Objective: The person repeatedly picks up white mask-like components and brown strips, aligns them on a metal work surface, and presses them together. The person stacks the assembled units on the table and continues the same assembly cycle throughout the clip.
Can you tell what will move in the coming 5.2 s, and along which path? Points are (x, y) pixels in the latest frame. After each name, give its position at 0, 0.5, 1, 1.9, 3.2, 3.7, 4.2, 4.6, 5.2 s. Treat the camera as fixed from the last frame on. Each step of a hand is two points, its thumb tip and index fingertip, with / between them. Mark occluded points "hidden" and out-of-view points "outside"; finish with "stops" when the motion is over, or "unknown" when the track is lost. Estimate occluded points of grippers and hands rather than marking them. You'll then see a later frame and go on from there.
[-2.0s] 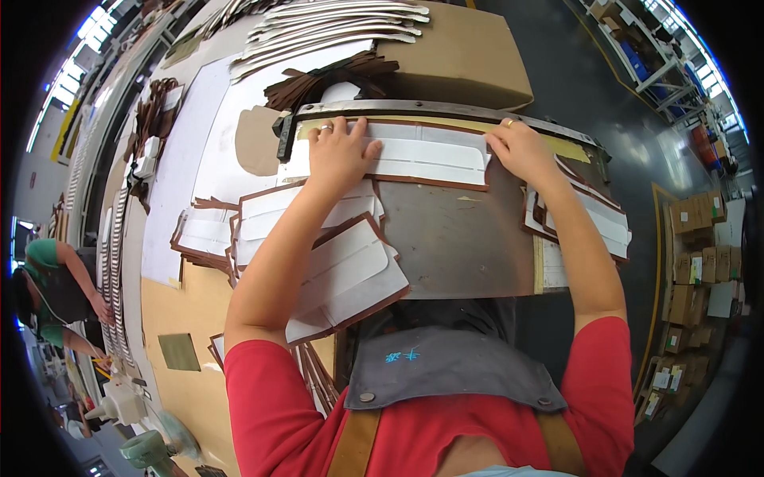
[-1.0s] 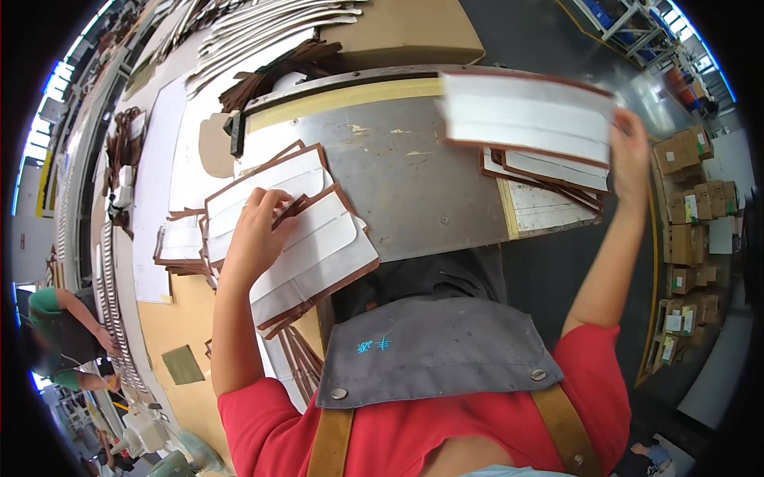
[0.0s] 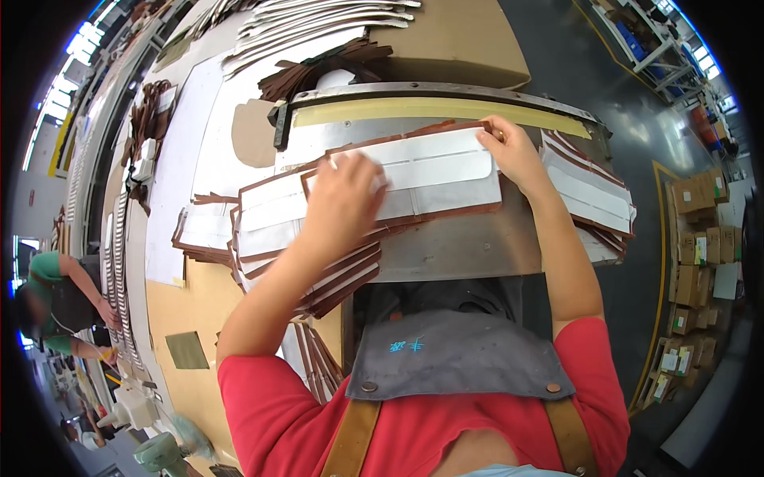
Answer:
white panel with brown edging: (313, 182) (342, 190) (370, 164) (410, 133) (400, 136) (414, 139) (412, 141) (406, 131) (398, 127)
white panel with brown edging: (414, 174) (420, 123) (397, 55) (385, 215) stops
left hand: (377, 183)/(370, 173) (349, 247)/(338, 243) (409, 217)/(400, 196) (377, 140)/(375, 113) (365, 128)/(347, 98) (367, 127)/(356, 102) (362, 110)/(352, 83) (344, 102)/(334, 81) (331, 100)/(320, 84)
right hand: (477, 134)/(478, 130) (505, 87)/(501, 83) (519, 24)/(511, 18) (464, 131)/(463, 110) (382, 110)/(370, 95) (446, 116)/(447, 108) (377, 98)/(378, 100) (451, 103)/(453, 108) (471, 95)/(464, 101)

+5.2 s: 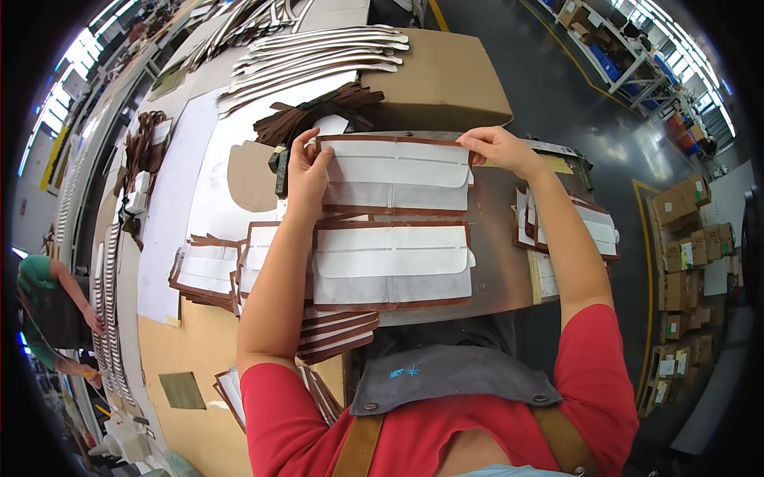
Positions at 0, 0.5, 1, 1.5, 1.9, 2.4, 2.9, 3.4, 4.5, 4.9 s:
white panel with brown edging: (394, 175) (394, 184) (389, 184) (384, 184) (396, 173) (413, 172) (409, 177) (414, 173) (397, 183) (418, 181)
left hand: (330, 148)/(319, 131) (396, 177)/(393, 152) (401, 177)/(394, 154) (399, 179)/(393, 159) (405, 168)/(403, 141) (391, 180)/(390, 160) (385, 190)/(381, 164) (392, 190)/(389, 162) (377, 181)/(360, 157) (375, 183)/(355, 161)
right hand: (462, 143)/(455, 148) (458, 169)/(446, 156) (444, 165)/(435, 155) (419, 156)/(412, 147) (409, 148)/(410, 142) (431, 209)/(436, 226) (453, 180)/(451, 162) (459, 178)/(454, 159) (429, 163)/(419, 154) (481, 171)/(489, 169)

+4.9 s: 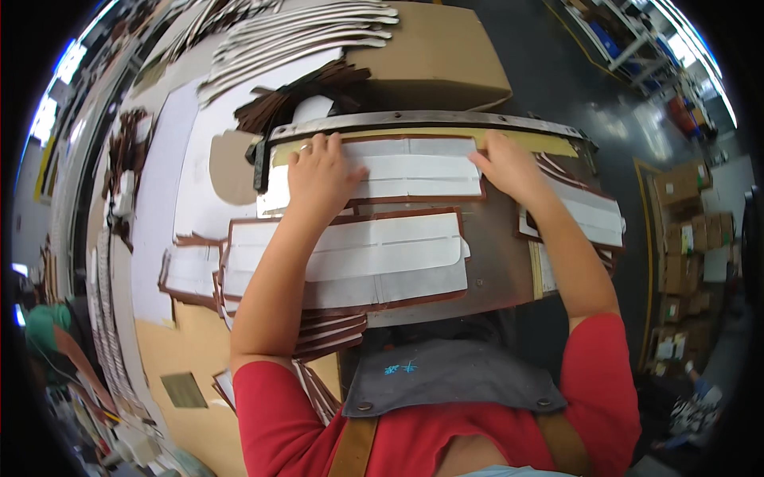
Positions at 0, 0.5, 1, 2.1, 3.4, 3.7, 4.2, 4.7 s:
white panel with brown edging: (403, 169) (568, 177) (581, 205) stops
white panel with brown edging: (380, 258) (393, 203) (393, 167) (402, 170) (402, 172) (406, 161) (405, 167) (402, 94)
left hand: (358, 171)/(335, 149) (401, 245)/(407, 200) (383, 197)/(382, 163) unknown
right hand: (474, 152)/(483, 150) (633, 177)/(632, 177) (480, 166)/(473, 148) (454, 163)/(448, 146) (469, 153)/(478, 145) (477, 138)/(484, 133) (360, 127)/(364, 121) (464, 110)/(455, 103)

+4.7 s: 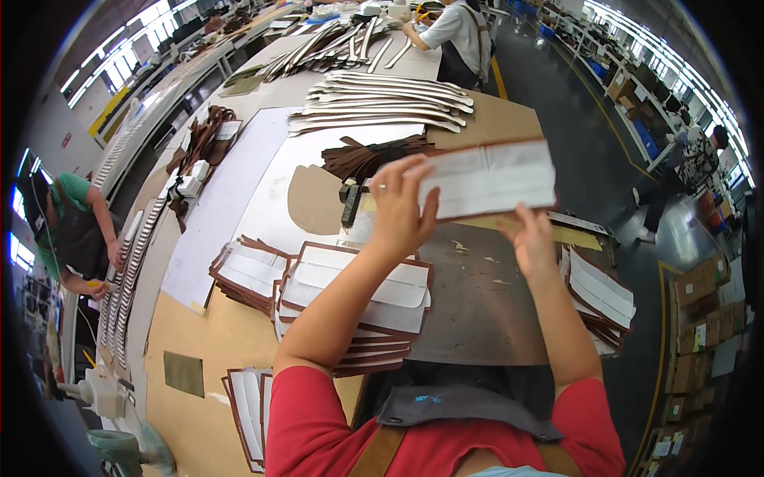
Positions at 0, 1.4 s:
white panel with brown edging: (483, 180) (467, 236)
left hand: (435, 193)/(429, 168) (443, 244)/(436, 216)
right hand: (524, 202)/(517, 195) (498, 247)/(498, 226)

